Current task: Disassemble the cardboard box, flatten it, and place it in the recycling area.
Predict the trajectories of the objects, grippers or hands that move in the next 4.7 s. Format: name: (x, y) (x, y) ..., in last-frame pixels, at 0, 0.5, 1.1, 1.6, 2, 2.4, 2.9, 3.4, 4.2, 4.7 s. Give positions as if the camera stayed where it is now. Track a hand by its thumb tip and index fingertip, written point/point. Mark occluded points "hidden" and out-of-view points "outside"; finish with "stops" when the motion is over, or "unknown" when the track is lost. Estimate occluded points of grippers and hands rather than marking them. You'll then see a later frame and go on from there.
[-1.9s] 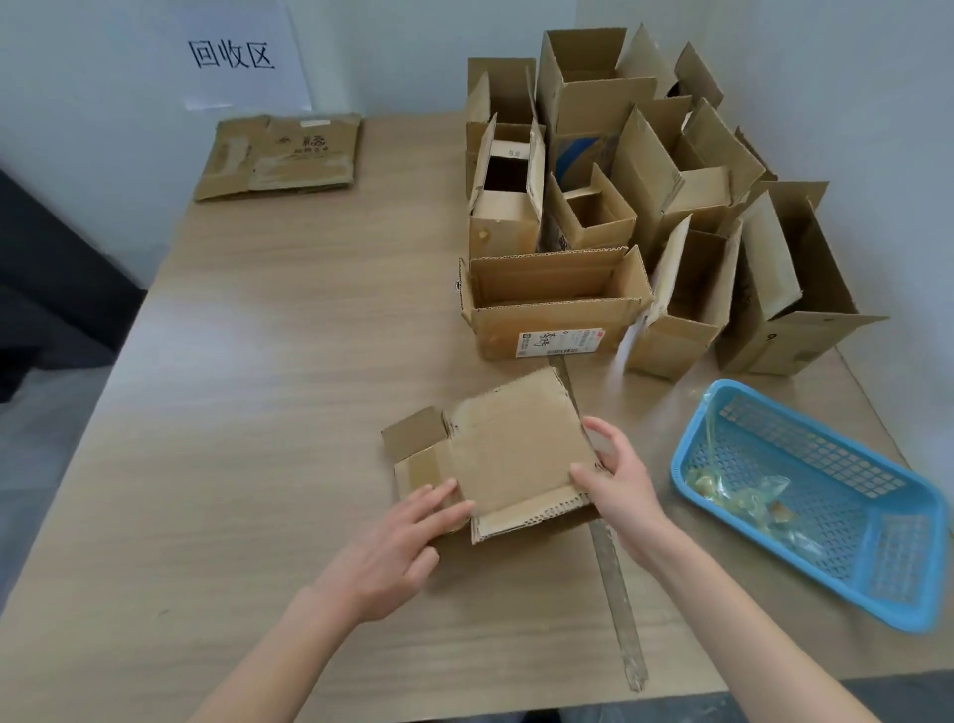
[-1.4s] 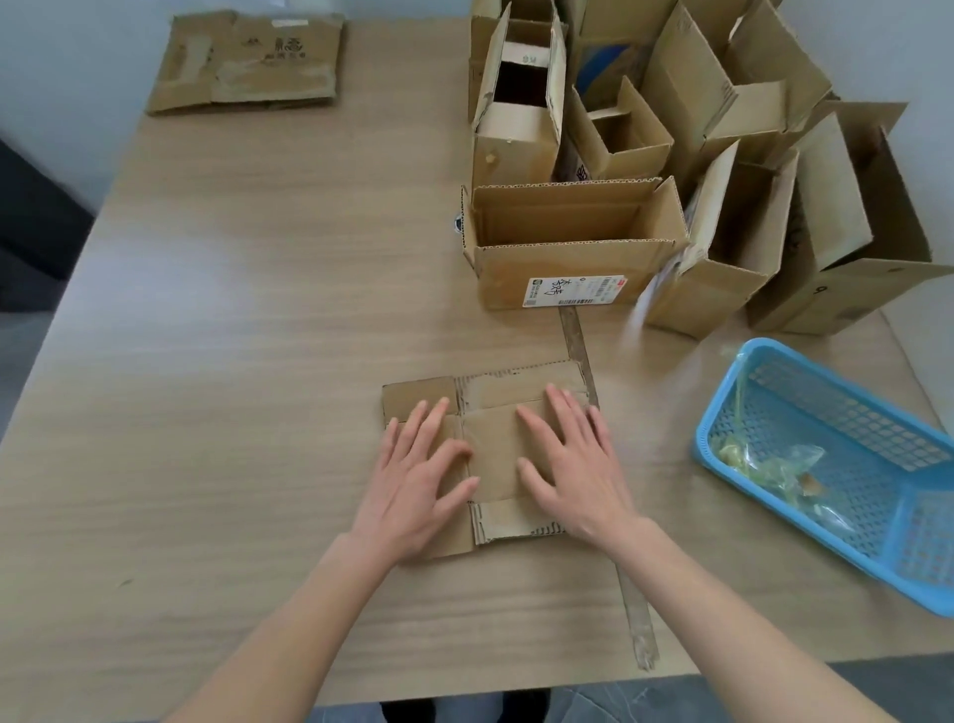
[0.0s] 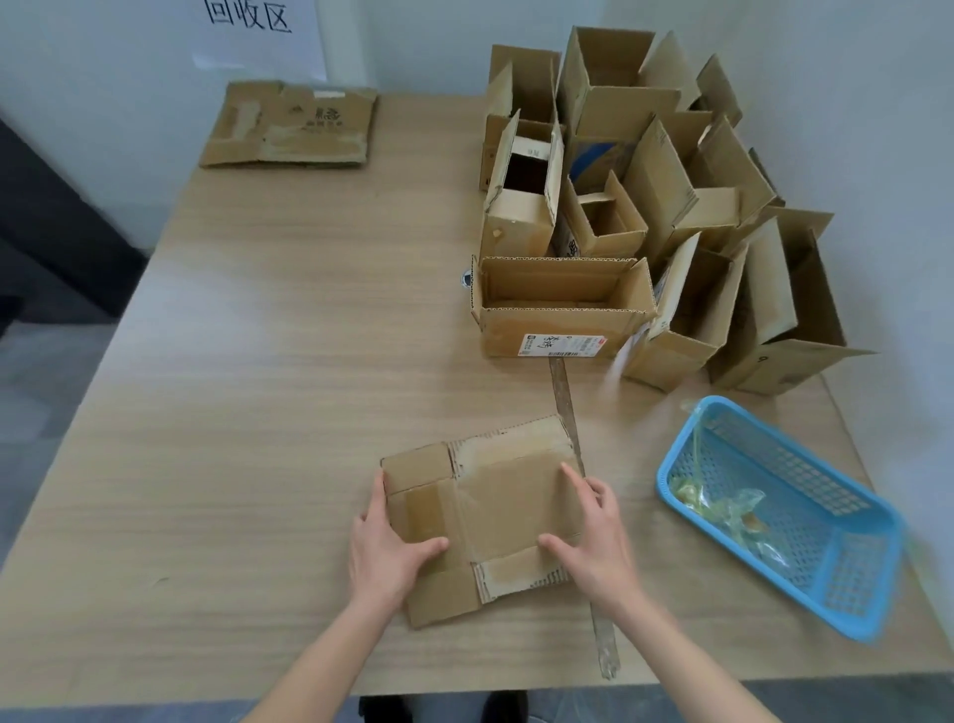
small flattened cardboard box: (484, 516) (368, 401) outside outside outside outside outside (124, 50) (302, 143) (297, 129)
left hand: (452, 539)/(379, 467) (272, 458)/(147, 359) unknown
right hand: (542, 538)/(563, 463) (424, 428)/(465, 321) outside outside outside outside outside outside (283, 125)/(302, 111) (274, 113)/(292, 96)

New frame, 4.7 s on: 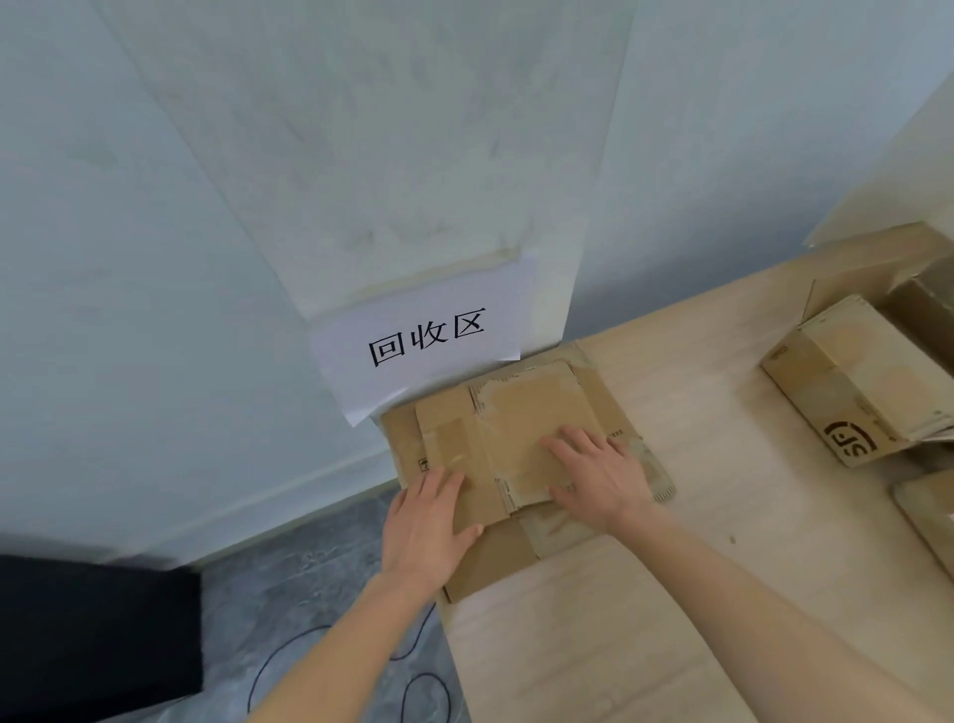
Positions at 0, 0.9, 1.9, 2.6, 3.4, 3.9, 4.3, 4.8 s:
small flattened cardboard box: (510, 443) (484, 426) stops

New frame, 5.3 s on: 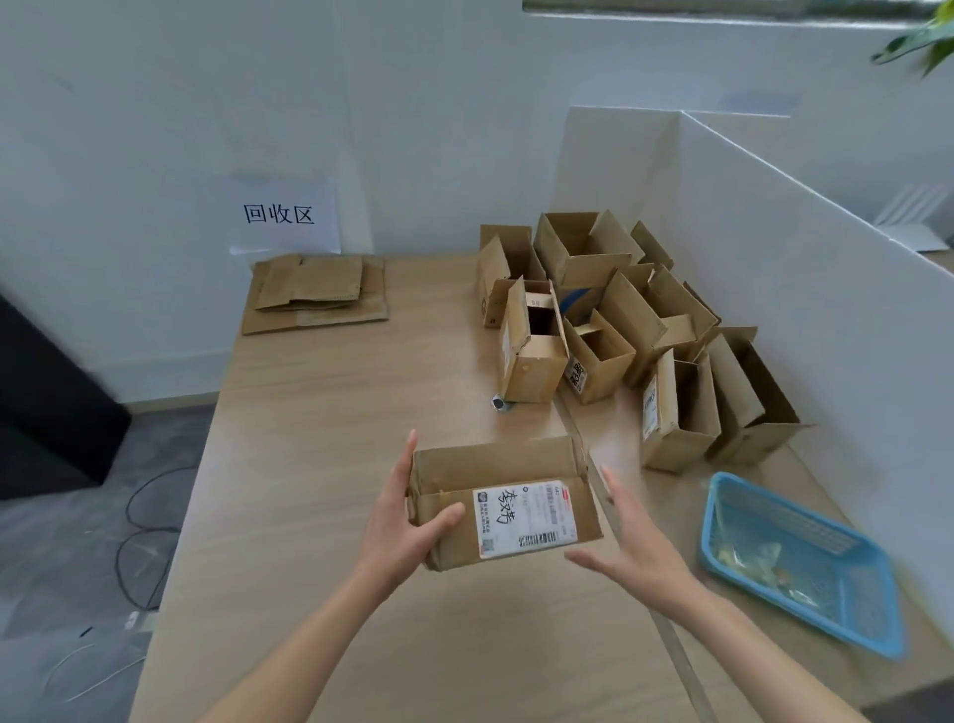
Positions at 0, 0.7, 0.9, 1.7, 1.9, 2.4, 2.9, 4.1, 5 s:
long cardboard box with white shipping label: (504, 502) (555, 520) (547, 534) (526, 544) (528, 546) (533, 542) (532, 547) (538, 568) (541, 566)
strip of clear packing tape: hidden (542, 523) (536, 526) (558, 523) (558, 523) (558, 523) (571, 540) (586, 549) (591, 532)
left hand: (465, 509)/(414, 432) (523, 549)/(465, 474) (509, 538)/(452, 496) (564, 578)/(552, 516) (573, 569)/(556, 509) (577, 566)/(557, 507) (576, 568)/(556, 510) (585, 596)/(569, 534) (587, 596)/(570, 534)
right hand: (564, 552)/(597, 463) (614, 496)/(637, 483) (584, 546)/(612, 501) (574, 549)/(591, 512) (595, 564)/(599, 541) (603, 557)/(610, 553) (604, 557)/(612, 560) (631, 602)/(627, 583) (623, 531)/(623, 528)

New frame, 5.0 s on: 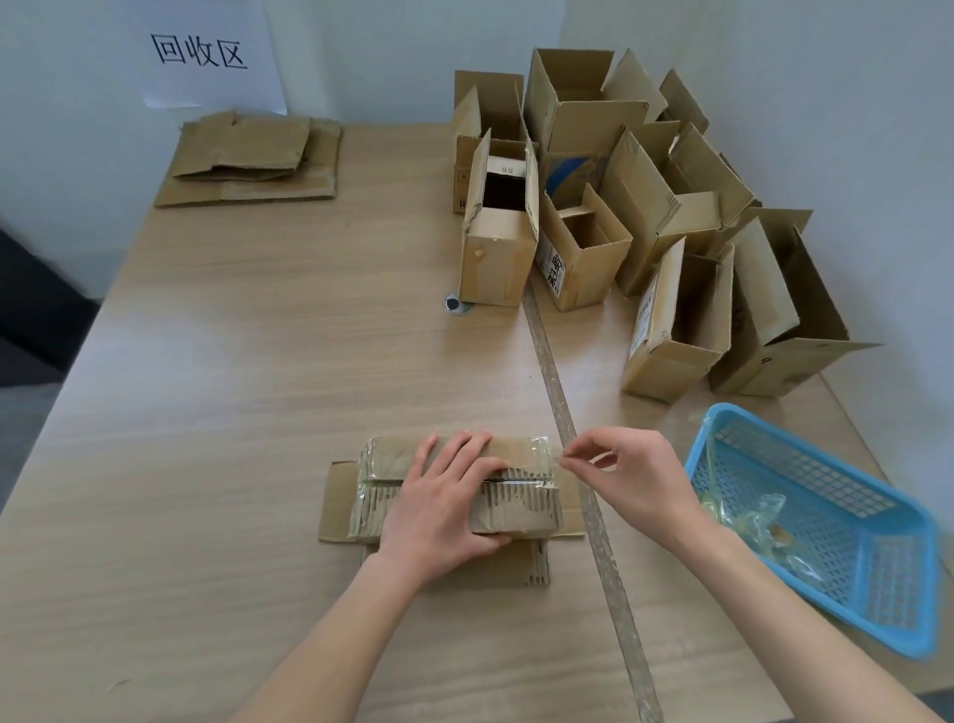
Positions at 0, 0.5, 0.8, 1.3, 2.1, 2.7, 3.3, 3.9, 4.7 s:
long cardboard box with white shipping label: (455, 499) (454, 498) (454, 499) (457, 499) (456, 498) (460, 498) (463, 515) (465, 511) (473, 519)
strip of clear packing tape: (546, 462) (542, 459) (543, 458) (536, 453) (542, 479) (536, 456) (512, 491) (500, 515) (495, 466)
left hand: (510, 540)/(501, 463) (508, 539)/(501, 464) (510, 539)/(501, 464) (510, 540)/(501, 463) (511, 539)/(500, 462) (511, 544)/(502, 437) (502, 522)/(488, 437) (513, 531)/(448, 434) (516, 559)/(440, 432)
right hand: (565, 465)/(566, 461) (560, 461)/(560, 458) (562, 461)/(564, 458) (549, 434)/(552, 432) (554, 503)/(549, 478) (547, 450)/(532, 430) (550, 482)/(555, 485) (531, 550)/(538, 554) (486, 494)/(486, 492)

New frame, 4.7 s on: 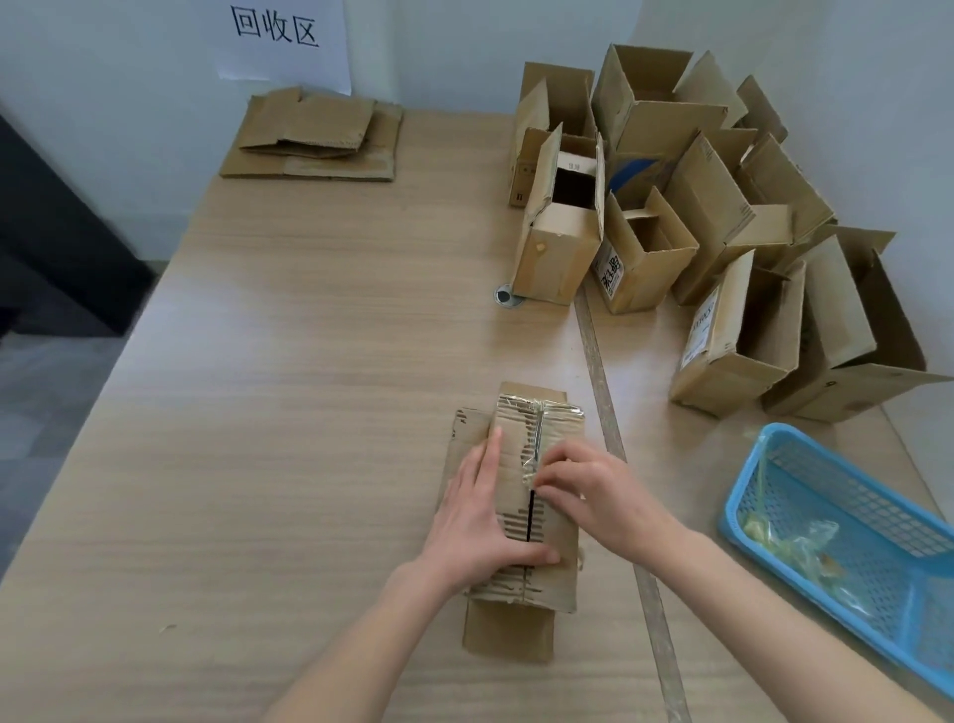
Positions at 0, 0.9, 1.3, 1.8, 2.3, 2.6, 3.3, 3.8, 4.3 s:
long cardboard box with white shipping label: (522, 511) (524, 521) (517, 523) (529, 513) (513, 509) (506, 496) (503, 495) (505, 497) (509, 500)
strip of clear packing tape: (532, 462) (610, 422) (576, 462) (613, 429) (614, 479) (614, 478) (619, 479) stops
left hand: (563, 556)/(494, 422) (536, 565)/(537, 423) (557, 562)/(538, 425) (542, 564)/(558, 430) (578, 565)/(560, 457) (561, 559)/(557, 451) (566, 559)/(558, 452) (567, 560)/(562, 454) (567, 557)/(567, 452)
right hand: (536, 489)/(534, 487) (628, 425)/(616, 405) (578, 506)/(572, 456) (616, 433)/(633, 442) (629, 500)/(639, 495) (627, 493)/(634, 476) (611, 546)/(616, 539) (607, 541)/(621, 550) (635, 545)/(634, 546)

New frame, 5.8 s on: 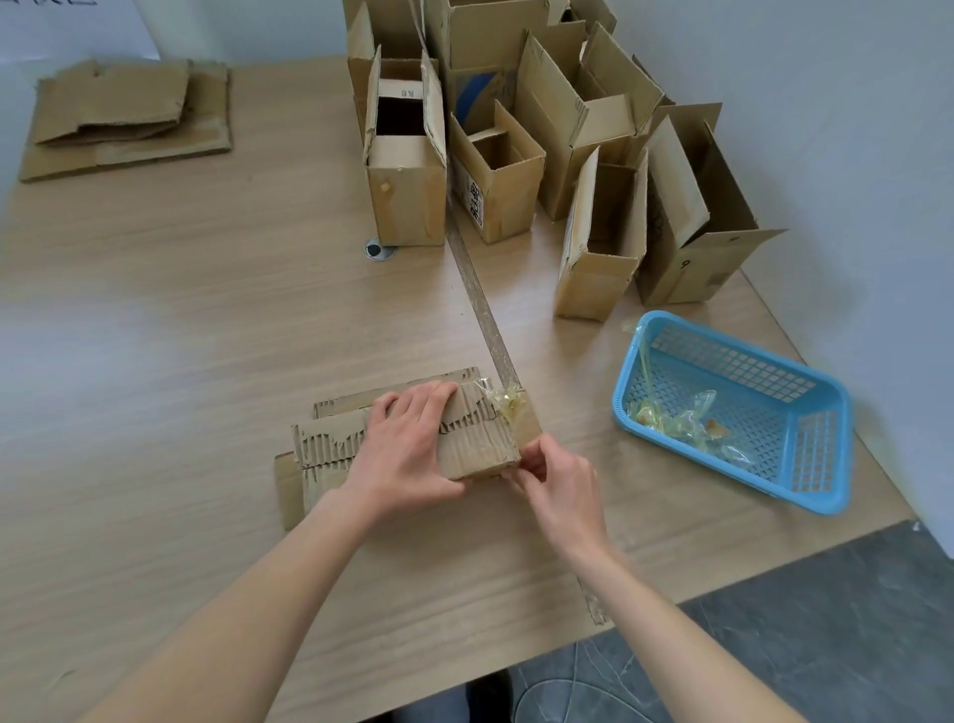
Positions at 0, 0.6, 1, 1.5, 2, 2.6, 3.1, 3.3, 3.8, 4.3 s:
long cardboard box with white shipping label: (405, 446) (408, 447) (406, 448) (409, 446) (409, 443) (409, 443) (416, 440) stops
strip of clear packing tape: (508, 404) (521, 413) (505, 408) (511, 387) (498, 382) (519, 405) (559, 396) (573, 397) (734, 353) (690, 407)
left hand: (468, 483)/(454, 387) (465, 495)/(458, 394) (465, 497)/(457, 393) (464, 494)/(459, 393) (465, 490)/(455, 388) (469, 486)/(457, 388) (474, 488)/(464, 387) (479, 486)/(471, 386) stops
right hand: (507, 472)/(521, 468) (578, 403)/(577, 400) (508, 417)/(505, 402) (520, 386)/(512, 382) (507, 385)/(498, 366) (512, 425)/(504, 383) (559, 400)/(554, 389) (583, 398)/(576, 389) (743, 365)/(740, 342) (709, 424)/(697, 403)

